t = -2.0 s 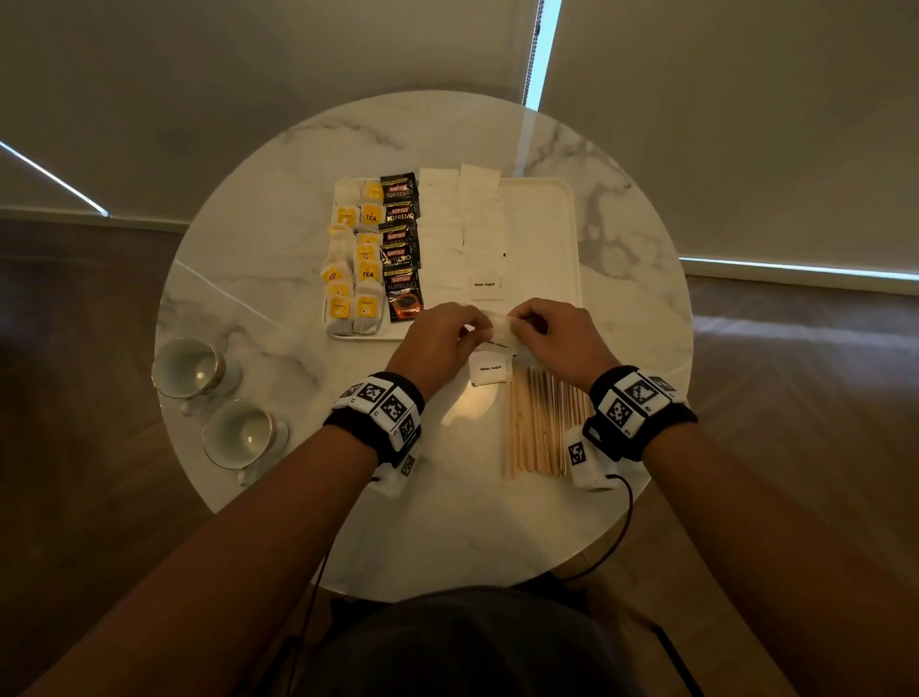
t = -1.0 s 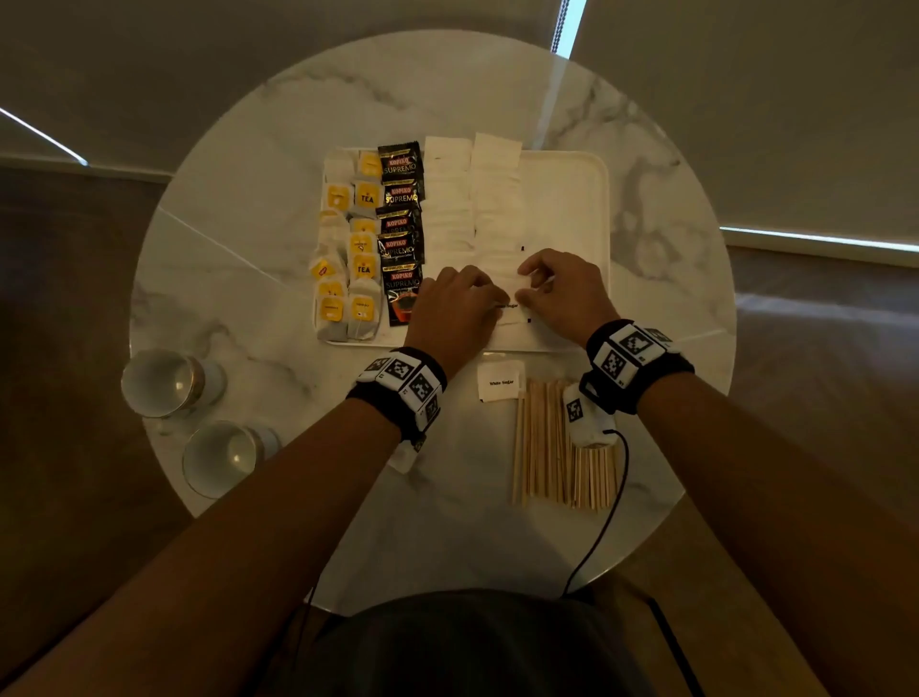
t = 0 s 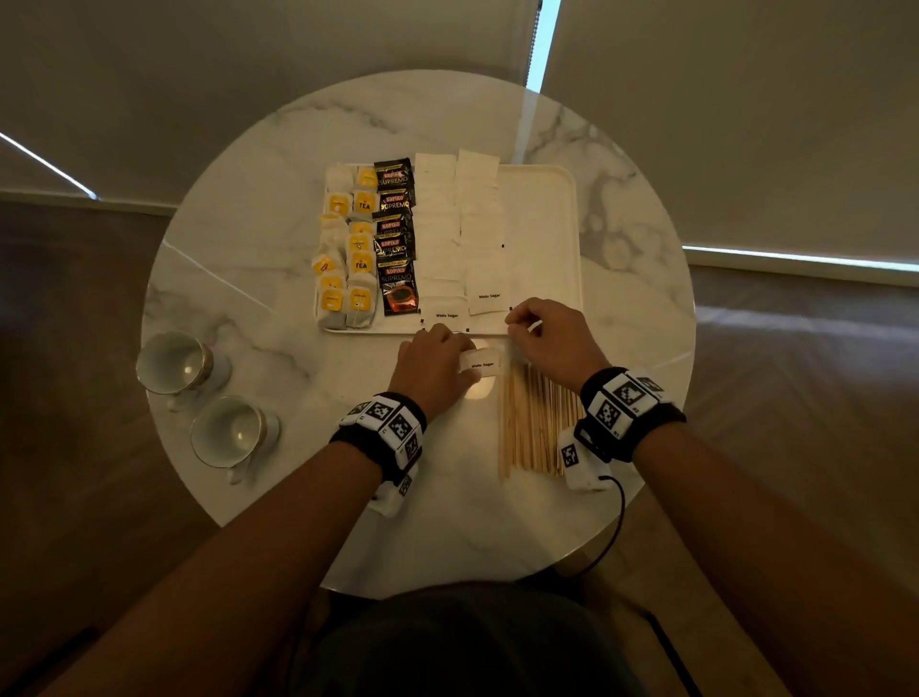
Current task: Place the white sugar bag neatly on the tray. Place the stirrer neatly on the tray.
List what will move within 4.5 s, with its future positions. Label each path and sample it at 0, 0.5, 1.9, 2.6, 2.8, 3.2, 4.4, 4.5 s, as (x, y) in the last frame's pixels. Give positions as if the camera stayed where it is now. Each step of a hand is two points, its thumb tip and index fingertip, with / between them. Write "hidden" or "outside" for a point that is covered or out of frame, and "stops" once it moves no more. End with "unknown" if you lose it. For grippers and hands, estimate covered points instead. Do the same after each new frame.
white sugar packet: (482, 364) (490, 320) (490, 310) stops
bunch of wooden stirrers: (559, 420) (559, 420) (559, 420) (549, 417) (552, 415) (570, 412) (548, 233) (545, 229)
left hand: (476, 371)/(468, 350) (479, 310)/(475, 302) (514, 414)/(511, 376) (522, 445)/(516, 380) (523, 444)/(517, 380) (520, 442)/(514, 381) (524, 210)/(528, 197) (529, 202)/(525, 192)
right hand: (516, 323)/(510, 321) (509, 313)/(504, 310) (571, 353)/(572, 345) (516, 412)/(559, 389) (526, 398)/(561, 386) (547, 392)/(568, 385) (522, 228)/(552, 223) (519, 222)/(549, 219)

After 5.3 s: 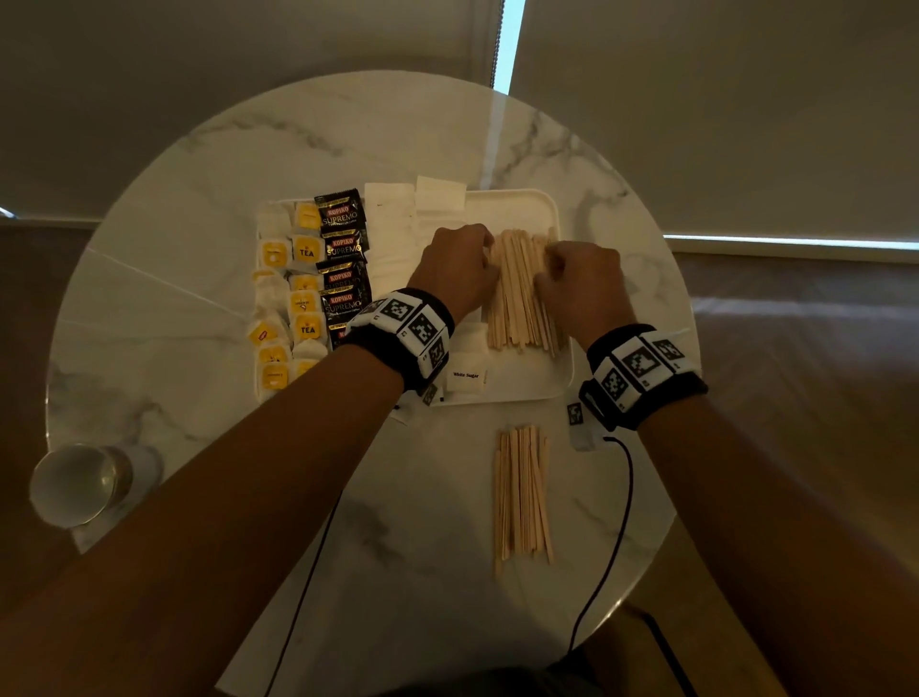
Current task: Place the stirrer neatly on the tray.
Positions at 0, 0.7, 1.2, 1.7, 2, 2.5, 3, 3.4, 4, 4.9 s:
bunch of wooden stirrers: (521, 493) (521, 493) (521, 490) (511, 457) (508, 446) (551, 431) (516, 445) (504, 442) (512, 400) (519, 266)
left hand: (494, 260)/(489, 241) (504, 289)/(504, 270) (490, 457)/(492, 448) (457, 453)/(461, 443) (458, 458)/(462, 447) (463, 439)/(465, 428) (466, 436)/(468, 424) (474, 434)/(488, 415) (499, 374)/(500, 366) (525, 211)/(519, 202)
right hand: (543, 270)/(544, 268) (555, 291)/(556, 288) (508, 492)/(553, 466) (487, 477)/(520, 446) (496, 469)/(520, 447) (530, 443)/(548, 434) (504, 465)/(518, 457) (488, 463)/(494, 455) (481, 396)/(485, 388) (508, 257)/(516, 254)

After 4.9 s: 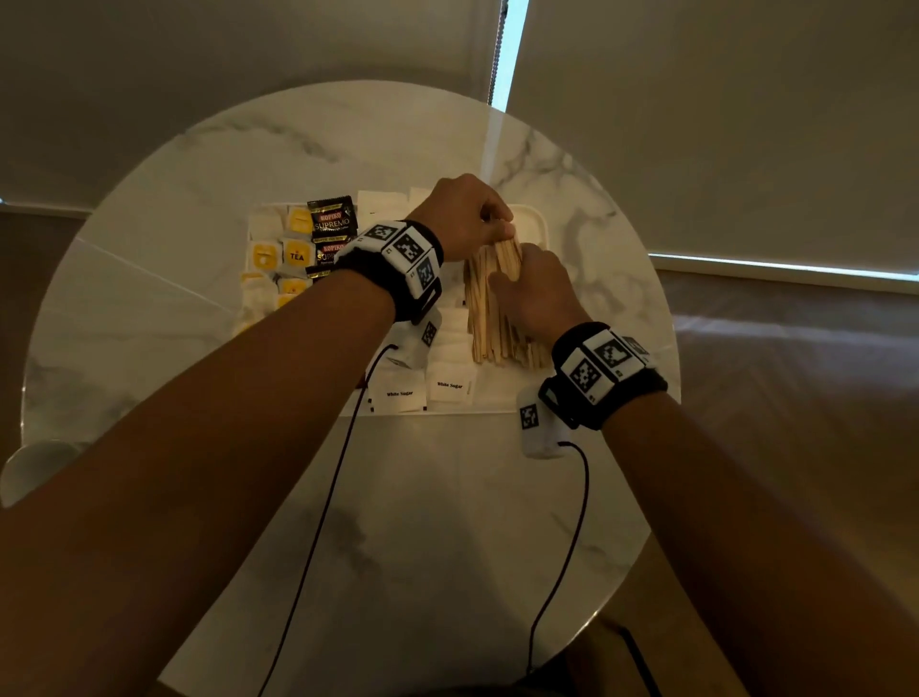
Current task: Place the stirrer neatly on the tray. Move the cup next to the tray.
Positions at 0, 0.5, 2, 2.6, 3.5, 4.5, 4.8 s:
bunch of wooden stirrers: (507, 280) (504, 290) (516, 300) (511, 270) stops
left hand: (514, 227)/(509, 218) (510, 232)/(500, 218) (530, 231)/(536, 228) (455, 258)/(460, 239) (299, 420)/(302, 413) (325, 344)/(335, 341) (325, 346)/(334, 342)
right hand: (496, 271)/(504, 268) (546, 290)/(525, 291) (526, 374)/(526, 334) (528, 333)/(530, 306) (480, 421)/(475, 413) (503, 348)/(495, 343) (505, 351)/(496, 344)

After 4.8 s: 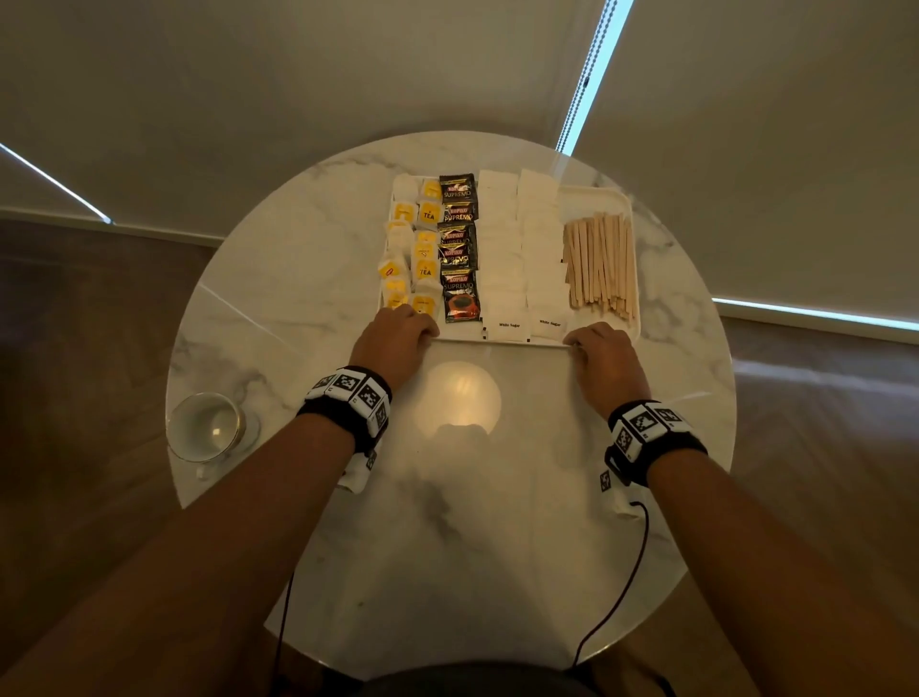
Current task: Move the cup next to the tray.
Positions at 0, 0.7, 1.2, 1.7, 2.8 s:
white cup: (208, 428) (208, 428) (208, 428) (209, 427) (241, 238)
white cup: (250, 509) (250, 509) (250, 509) (247, 515) (321, 264)
left hand: (427, 337)/(433, 335) (248, 398)/(251, 387) (193, 489)/(181, 477) (203, 477)/(207, 473) (230, 276)/(236, 284)
right hand: (580, 351)/(571, 346) (421, 464)/(420, 454) (248, 588)/(292, 569) (242, 571)/(258, 570) (322, 300)/(326, 313)

